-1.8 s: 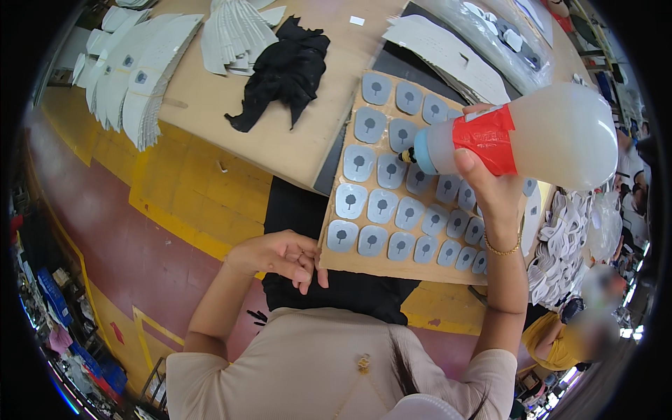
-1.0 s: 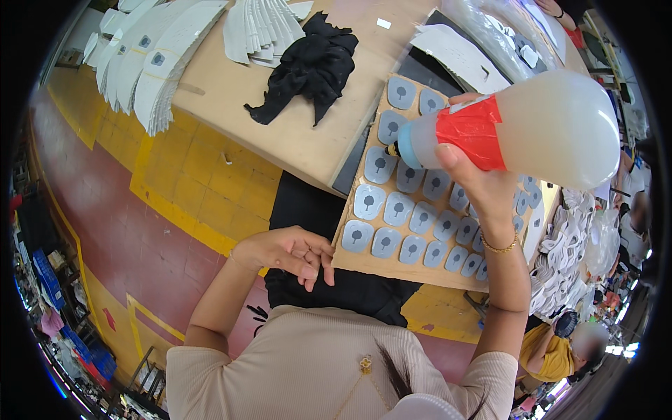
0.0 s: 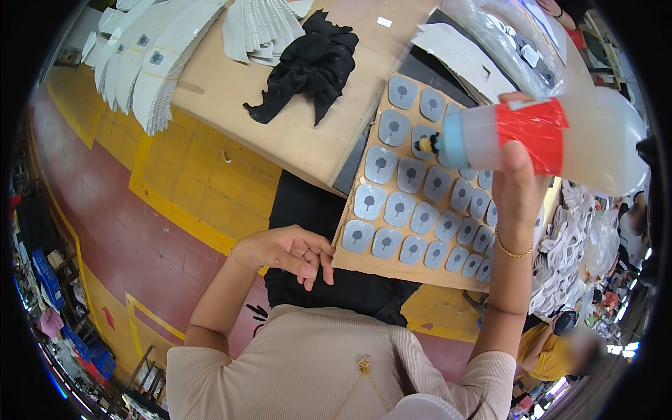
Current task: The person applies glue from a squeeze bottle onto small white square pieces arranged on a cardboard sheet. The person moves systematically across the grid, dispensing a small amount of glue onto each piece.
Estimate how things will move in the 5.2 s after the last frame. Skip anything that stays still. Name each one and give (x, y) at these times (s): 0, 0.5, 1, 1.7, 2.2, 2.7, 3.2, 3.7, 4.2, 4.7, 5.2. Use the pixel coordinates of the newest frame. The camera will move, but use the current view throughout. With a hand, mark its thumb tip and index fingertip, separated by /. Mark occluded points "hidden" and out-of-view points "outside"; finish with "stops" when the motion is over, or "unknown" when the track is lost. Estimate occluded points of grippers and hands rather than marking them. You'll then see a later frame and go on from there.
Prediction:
translucent glue squeeze bottle with red tape and blue cap: (546, 138) (531, 148) (556, 168) (569, 188) (576, 199) (563, 201) (573, 219) (583, 236) (573, 237) (572, 241) (600, 287)
right hand: (500, 140)/(508, 101) (473, 155)/(492, 120) (507, 168)/(525, 133) (528, 183)/(544, 157) (540, 190)/(555, 167) (524, 191)/(540, 174) (541, 205)/(556, 193) (562, 218)/(572, 208) (548, 218)/(560, 210) (548, 220)/(563, 216) (606, 288)/(606, 258)

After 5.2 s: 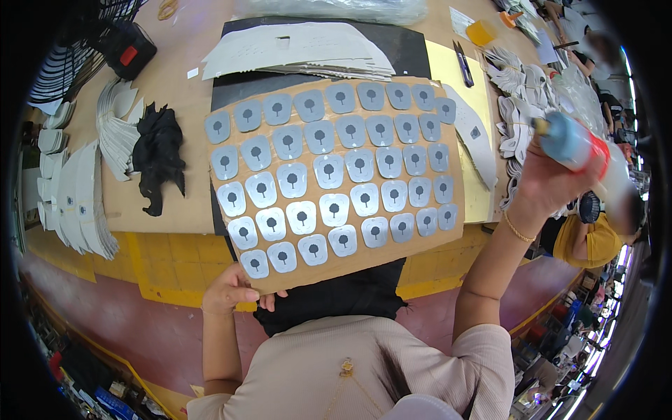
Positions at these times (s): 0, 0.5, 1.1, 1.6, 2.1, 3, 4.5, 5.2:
translucent glue squeeze bottle with red tape and blue cap: (591, 161) (520, 102) (520, 98) (501, 89) (517, 103) (475, 80) (398, 50) (349, 46)
right hand: (599, 159)/(580, 122) (474, 96)/(491, 86) (479, 93)/(492, 79) (454, 90)/(471, 77) (473, 97)/(492, 86) (420, 89)/(438, 71) (339, 85)/(359, 52) (291, 96)/(312, 58)

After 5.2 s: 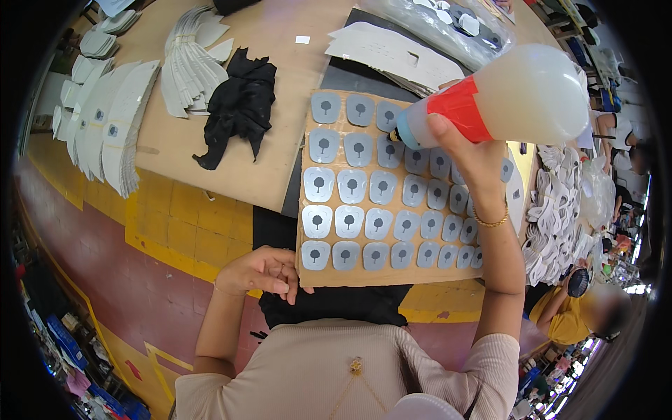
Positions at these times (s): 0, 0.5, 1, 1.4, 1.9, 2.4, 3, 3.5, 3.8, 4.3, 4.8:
translucent glue squeeze bottle with red tape and blue cap: (488, 104) (457, 84) (434, 63) (429, 53) (415, 50) (460, 71) (489, 87) (524, 109) (509, 114) (535, 131) (549, 139)
right hand: (429, 118)/(448, 92) (388, 113)/(412, 79) (358, 104)/(382, 65) (351, 92)/(378, 54) (345, 95)/(368, 56) (395, 96)/(413, 68) (428, 107)/(448, 77) (468, 116)/(486, 90) (454, 125)/(474, 101) (488, 132)/(505, 111) (504, 132)/(519, 117)

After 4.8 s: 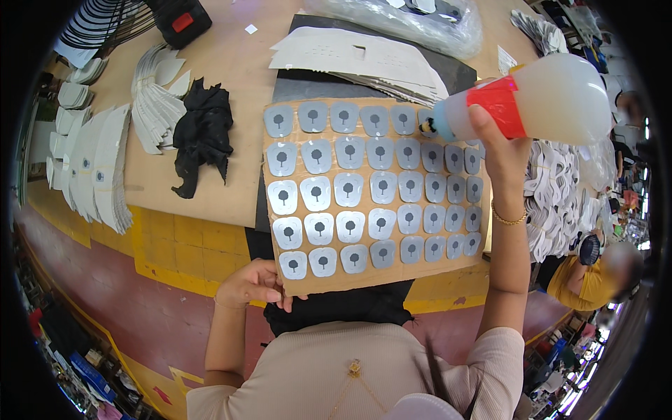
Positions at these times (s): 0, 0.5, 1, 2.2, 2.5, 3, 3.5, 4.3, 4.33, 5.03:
translucent glue squeeze bottle with red tape and blue cap: (522, 105) (516, 115) (536, 130) (565, 160) (559, 167) (553, 165) (589, 174) (565, 132) (563, 129) (561, 115)
left hand: (275, 301)/(297, 286) (275, 298)/(298, 286) (278, 299)/(298, 284) (281, 295)/(303, 274) stops
right hand: (468, 107)/(485, 88) (468, 117)/(486, 100) (490, 124)/(506, 115) (532, 145)/(545, 139) (526, 155)/(539, 148) (522, 154)/(536, 146) (575, 156)/(576, 145) (529, 120)/(544, 109) (526, 117)/(541, 107) (523, 100)/(533, 89)

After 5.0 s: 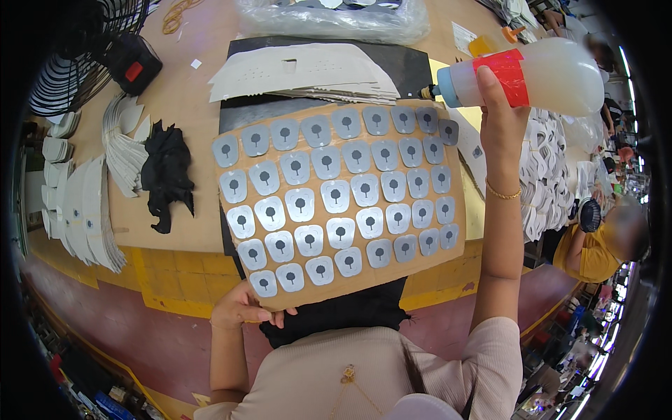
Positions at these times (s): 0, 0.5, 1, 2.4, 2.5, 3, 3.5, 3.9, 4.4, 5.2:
translucent glue squeeze bottle with red tape and blue cap: (523, 79) (476, 60) (469, 56) (385, 30) (376, 34) (353, 24) (319, 16) (273, 31) (239, 36) (234, 8)
left hand: (266, 319)/(285, 289) (267, 318)/(284, 298) (267, 319)/(286, 297) (264, 320)/(281, 301) (263, 320)/(280, 301) (262, 318)/(280, 304) (263, 317)/(281, 297) stops
right hand: (473, 72)/(487, 58) (429, 75)/(445, 57) (414, 72)/(433, 49) (324, 79)/(349, 38) (317, 87)/(338, 43) (293, 84)/(315, 38) (260, 84)/(283, 37) (234, 101)/(249, 54) (202, 109)/(218, 61) (195, 41)/(218, 8)

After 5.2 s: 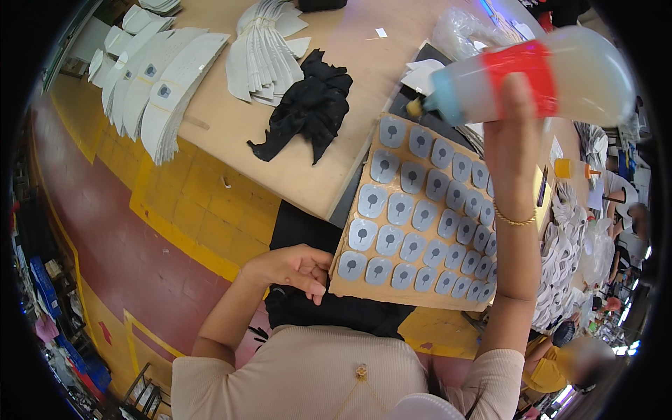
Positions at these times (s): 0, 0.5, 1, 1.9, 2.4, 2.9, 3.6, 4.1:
translucent glue squeeze bottle with red tape and blue cap: (536, 81) (465, 68) (481, 79) (518, 91) (488, 79) (501, 83) (478, 99) (486, 103)
right hand: (516, 77)/(504, 48) (411, 90)/(427, 75) (437, 90)/(445, 72) (474, 96)/(484, 79) (442, 94)/(454, 76) (459, 91)/(469, 76) (435, 120)/(443, 101) (443, 126)/(452, 104)

